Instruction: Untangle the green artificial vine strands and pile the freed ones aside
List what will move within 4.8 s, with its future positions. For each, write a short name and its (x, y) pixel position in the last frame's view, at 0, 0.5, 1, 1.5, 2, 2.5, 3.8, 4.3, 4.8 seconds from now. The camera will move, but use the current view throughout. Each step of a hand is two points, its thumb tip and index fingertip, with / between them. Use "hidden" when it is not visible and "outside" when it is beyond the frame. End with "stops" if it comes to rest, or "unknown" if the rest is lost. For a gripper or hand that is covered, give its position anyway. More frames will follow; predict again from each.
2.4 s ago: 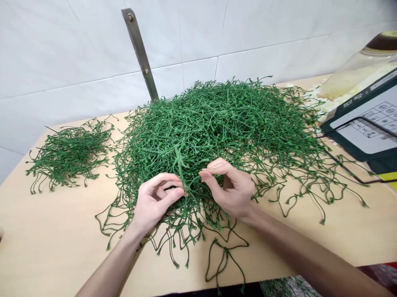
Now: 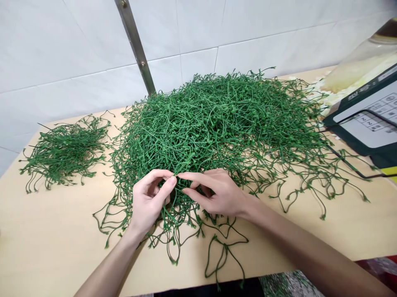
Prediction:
green artificial vine strand: (177, 178) (179, 178) (179, 180) (181, 180) stops
left hand: (174, 178)/(173, 177) (176, 179)/(173, 178) (177, 180)/(174, 179) (179, 180)/(176, 180) (181, 183)/(180, 182) (180, 182)/(178, 182) (182, 185)/(178, 181) (182, 187)/(179, 182) (184, 190)/(182, 186)
right hand: (186, 189)/(178, 179) (190, 184)/(186, 186) (186, 187)/(183, 187) (190, 184)/(187, 184) (185, 191)/(189, 187) (190, 184)/(181, 184) (192, 177)/(190, 186) (189, 182)/(191, 177) (188, 180)/(193, 177)

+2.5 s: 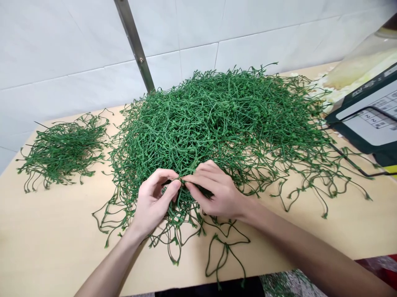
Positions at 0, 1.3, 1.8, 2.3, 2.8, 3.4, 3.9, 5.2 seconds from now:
left hand: (180, 182)/(178, 181) (182, 184)/(178, 180) (182, 186)/(179, 181) (184, 189)/(182, 185) (182, 190)/(177, 189) (185, 191)/(179, 191) (185, 189)/(179, 186) (187, 187)/(183, 206)
right hand: (190, 183)/(181, 183) (192, 176)/(190, 185) (189, 182)/(191, 175) (188, 179)/(193, 176) (187, 188)/(191, 179) (186, 213)/(183, 187) (185, 189)/(187, 195) (181, 195)/(194, 204)

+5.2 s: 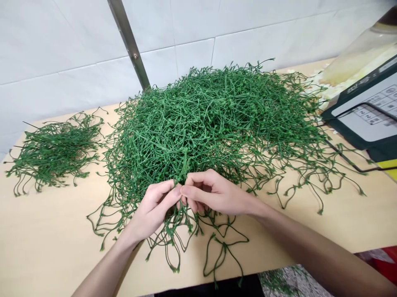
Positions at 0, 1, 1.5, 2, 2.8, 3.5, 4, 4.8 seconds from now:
green artificial vine strand: (181, 180) (174, 178) (178, 179) (181, 182) (184, 187) (175, 182) (151, 176) (172, 173)
left hand: (183, 188)/(180, 207) (180, 190)/(180, 187) (179, 186)/(174, 188) (178, 188)/(174, 192) (187, 190)/(180, 209) (177, 189)/(175, 208) (150, 173)/(153, 193) (170, 179)/(175, 189)
right hand: (177, 196)/(191, 205) (192, 177)/(198, 179) (187, 187)/(189, 192) (187, 190)/(186, 193) (184, 202)/(187, 206) (183, 198)/(185, 212) (193, 200)/(200, 216) (186, 179)/(189, 182)

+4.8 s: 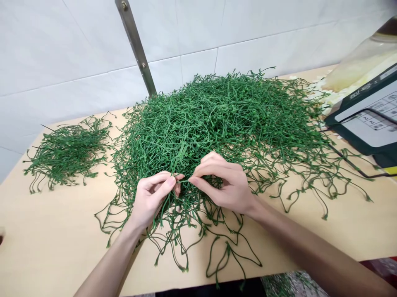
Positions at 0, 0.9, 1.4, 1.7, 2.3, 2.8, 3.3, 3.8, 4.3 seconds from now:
left hand: (175, 179)/(179, 189) (180, 179)/(177, 181) (175, 179)/(174, 179) (176, 178)/(175, 179) (183, 184)/(177, 191) (178, 179)/(178, 186) (181, 179)/(177, 180) (185, 183)/(180, 184) (182, 193)/(178, 193)
right hand: (191, 179)/(194, 182) (190, 186)/(180, 175) (192, 191)/(181, 173) (192, 194)/(179, 174) (191, 191)/(178, 177) (188, 189)/(190, 179) (188, 187)/(183, 189) (187, 188)/(183, 186) (188, 193)/(191, 205)

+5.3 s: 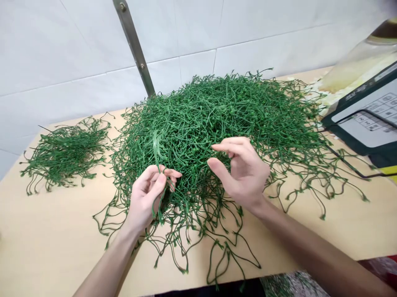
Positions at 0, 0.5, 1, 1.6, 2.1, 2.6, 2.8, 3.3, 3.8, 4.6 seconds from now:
green artificial vine strand: (159, 170) (170, 177) (174, 181) (186, 188) (177, 182) (174, 183) (171, 182) (152, 175) (172, 175) (182, 181)
left hand: (168, 176)/(167, 174) (174, 183)/(172, 179) (178, 186)/(171, 181) (184, 195)/(184, 190) (185, 187)/(179, 203) (182, 189)/(180, 206) (177, 187)/(177, 200) (164, 176)/(171, 188) (171, 179)/(180, 168) (179, 188)/(179, 181)
right hand: (208, 160)/(210, 153) (188, 182)/(192, 188) (189, 188)/(185, 192) (185, 212)/(188, 208) (184, 199)/(188, 202) (185, 198)/(190, 210) (187, 199)/(192, 211) (187, 189)/(186, 190) (188, 186)/(189, 194) (187, 190)/(186, 195)

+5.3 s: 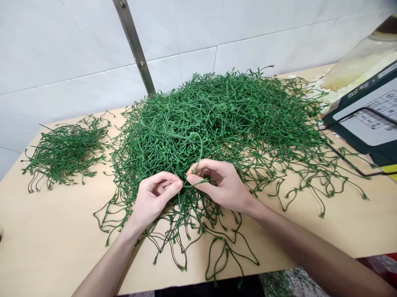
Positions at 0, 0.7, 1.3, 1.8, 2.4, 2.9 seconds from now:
green artificial vine strand: (189, 179) (185, 177) (184, 179) (180, 178) (172, 184) (171, 183)
left hand: (183, 184)/(181, 188) (180, 182)/(179, 181) (183, 185)/(184, 192) (182, 184)/(180, 185) (178, 189)/(173, 190) (171, 183)/(170, 186)
right hand: (188, 179)/(188, 181) (188, 181)/(186, 177) (187, 179)/(193, 186) (180, 198)/(185, 192) (184, 200)/(185, 211) (186, 191)/(187, 204)

